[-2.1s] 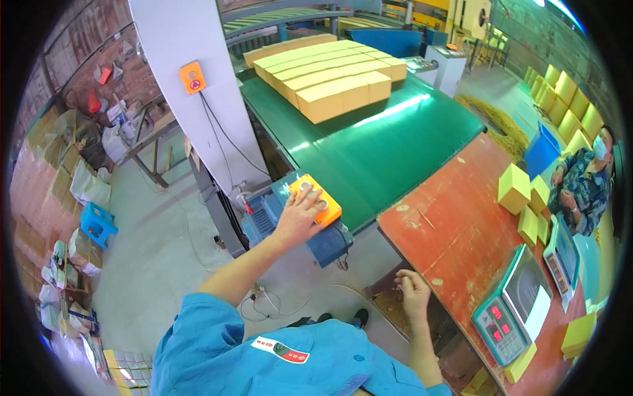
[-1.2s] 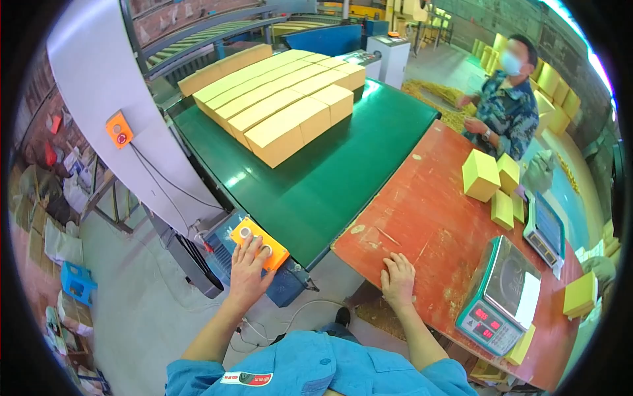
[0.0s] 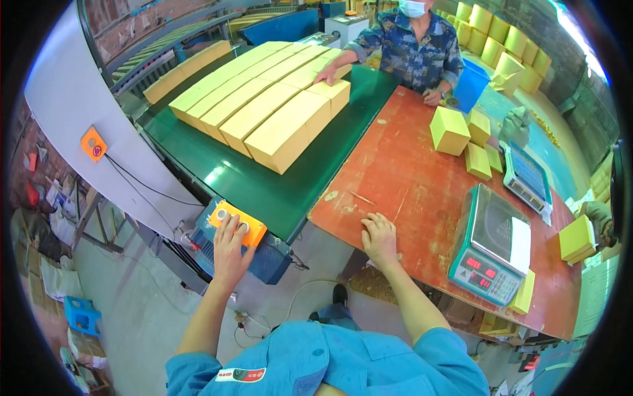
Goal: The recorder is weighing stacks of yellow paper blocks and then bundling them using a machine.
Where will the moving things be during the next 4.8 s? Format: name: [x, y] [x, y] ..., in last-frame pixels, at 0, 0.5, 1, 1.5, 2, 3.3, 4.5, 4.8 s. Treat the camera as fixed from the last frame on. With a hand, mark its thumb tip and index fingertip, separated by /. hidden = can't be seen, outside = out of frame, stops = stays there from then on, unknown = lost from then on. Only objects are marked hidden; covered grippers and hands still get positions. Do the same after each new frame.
white paper sheets: [520, 246] [520, 246] [520, 246] [520, 246] [520, 246] [520, 246] [525, 246] [528, 259]
yellow paper block: [276, 146] [276, 146] [276, 146] [276, 146] [276, 146] [387, 258] [472, 245] [472, 245]
left hand: [251, 249]/[245, 230] [247, 248]/[243, 228] [248, 247]/[243, 227] [246, 248]/[242, 229] [233, 244]/[232, 228] [389, 276]/[395, 236] [509, 239]/[506, 221] [513, 261]/[518, 243]

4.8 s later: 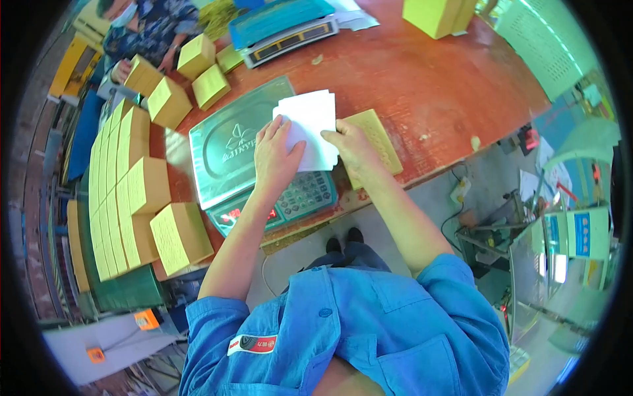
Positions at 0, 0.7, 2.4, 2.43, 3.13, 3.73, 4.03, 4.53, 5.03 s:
white paper sheets: [309, 129] [444, 126] hidden hidden hidden hidden hidden hidden hidden
yellow paper block: [181, 238] [181, 238] [181, 238] [181, 238] [188, 239] [197, 188] [234, 123] [225, 139] [231, 138]
yellow paper block: [148, 185] [148, 185] [148, 185] [148, 185] [148, 185] [148, 185] [148, 185] [152, 180] [199, 213]
left hand: [301, 146]/[288, 121] [308, 203]/[305, 172] [211, 223]/[172, 216] [189, 231]/[149, 229] [197, 240]/[171, 221] [168, 212]/[191, 182] [203, 142]/[227, 108] [134, 171]/[117, 171] [187, 243]/[173, 208]
right hand: [328, 131]/[322, 129] [457, 138]/[458, 132] [381, 232]/[378, 232] [368, 235]/[365, 234] [240, 262]/[232, 256] [225, 239]/[205, 189] [245, 133]/[236, 92] [244, 163]/[214, 133] [156, 226]/[143, 203]

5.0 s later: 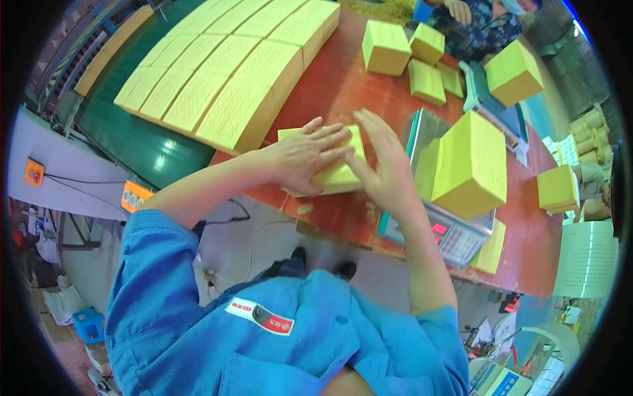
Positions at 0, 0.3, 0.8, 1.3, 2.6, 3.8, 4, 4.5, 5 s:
yellow paper block: [326, 160] [304, 191] [285, 209] [480, 127] [495, 129] [507, 132] stops
left hand: [323, 188]/[351, 146] [253, 214]/[246, 197] [277, 230]/[267, 200] [464, 97]/[454, 95] [464, 82]/[463, 96] unknown
right hand: [352, 155]/[362, 117] [320, 179]/[322, 164] [310, 216]/[325, 191] [522, 175]/[495, 169] [519, 158]/[506, 144] [501, 249]/[506, 241] [502, 248]/[506, 241] [499, 251]/[503, 245] [499, 250]/[500, 246]

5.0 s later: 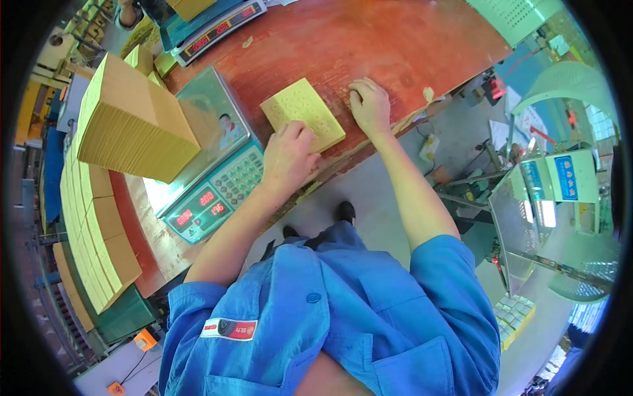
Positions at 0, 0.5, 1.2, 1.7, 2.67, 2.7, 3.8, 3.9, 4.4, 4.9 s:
thin sheaf of yellow paper: [302, 114] [316, 114] [462, 243] [478, 207] [462, 243] [458, 247] [108, 88] [112, 84] [126, 74] hidden
left hand: [316, 155]/[310, 141] [329, 148]/[329, 143] [476, 252]/[477, 248] [500, 224]/[496, 217] [473, 248]/[470, 246] [467, 252]/[465, 249] [79, 112]/[82, 125] [85, 110]/[86, 121] [89, 106]/[94, 117] [82, 223]/[88, 214]
right hand: [354, 93]/[352, 88] [373, 92]/[369, 88] [486, 292]/[481, 284] [479, 260]/[483, 258] [471, 271]/[460, 265] [476, 268]/[463, 262] [94, 74]/[96, 52] [103, 72]/[104, 51] [111, 66]/[111, 50] [236, 43]/[230, 37]

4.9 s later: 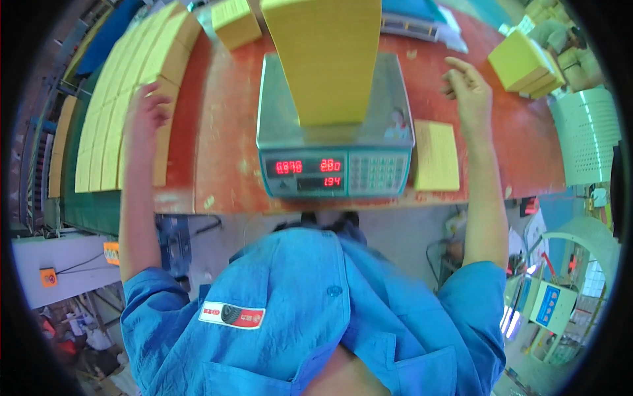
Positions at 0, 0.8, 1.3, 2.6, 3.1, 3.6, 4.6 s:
yellow paper block: [329, 89] [329, 89] [320, 105] [548, 133] [560, 133] [560, 123] [560, 123]
yellow paper block: [321, 25] [310, 43] [290, 47] [558, 112] [572, 121] [572, 115] [572, 115]
thin sheaf of yellow paper: hidden hidden [277, 15] [562, 106] [577, 114] hidden hidden
yellow paper block: [139, 157] [139, 157] [139, 157] [139, 157] [139, 157] [139, 157] [163, 177]
left hand: [148, 88]/[159, 84] outside [269, 15]/[276, 28] [566, 110]/[552, 106] [580, 114]/[565, 107] [546, 147]/[535, 126] [176, 178]/[158, 150]
right hand: [451, 72]/[446, 61] [362, 22]/[349, 29] [387, 151]/[375, 143] [549, 174]/[553, 172] [540, 185]/[543, 180] [541, 179]/[543, 172] [226, 236]/[223, 231]

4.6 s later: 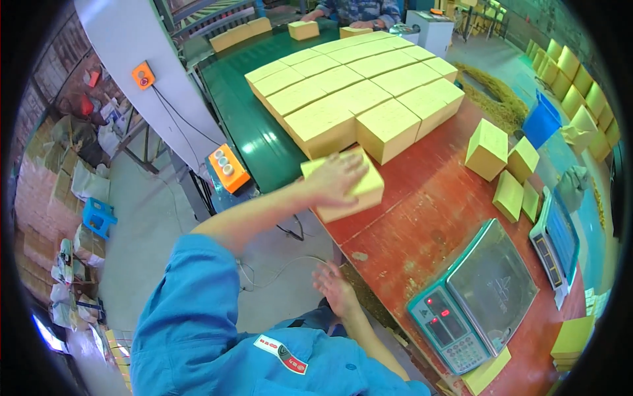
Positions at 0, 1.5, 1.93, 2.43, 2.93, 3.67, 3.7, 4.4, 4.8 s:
yellow paper block: [343, 185] [506, 276] [506, 276] [506, 276] [506, 276] [506, 276] [506, 276] [506, 276] [482, 291]
yellow paper block: [388, 130] [391, 136] [360, 195] [331, 236] [336, 273] [534, 245] [534, 244] [531, 256] [522, 240]
left hand: [353, 201]/[364, 165] [385, 157]/[393, 124] [319, 211]/[340, 185] [298, 225]/[318, 223] [302, 258]/[323, 253] [567, 227]/[550, 219] [566, 228]/[549, 219] [553, 248]/[553, 220] [522, 222]/[520, 228]
right hand: [327, 275]/[323, 265] [419, 242]/[441, 207] [379, 195]/[392, 185] [346, 252]/[369, 236] [386, 287]/[396, 266] [554, 273]/[544, 264] [552, 273]/[543, 265] [547, 279]/[539, 275] [548, 278]/[537, 256]

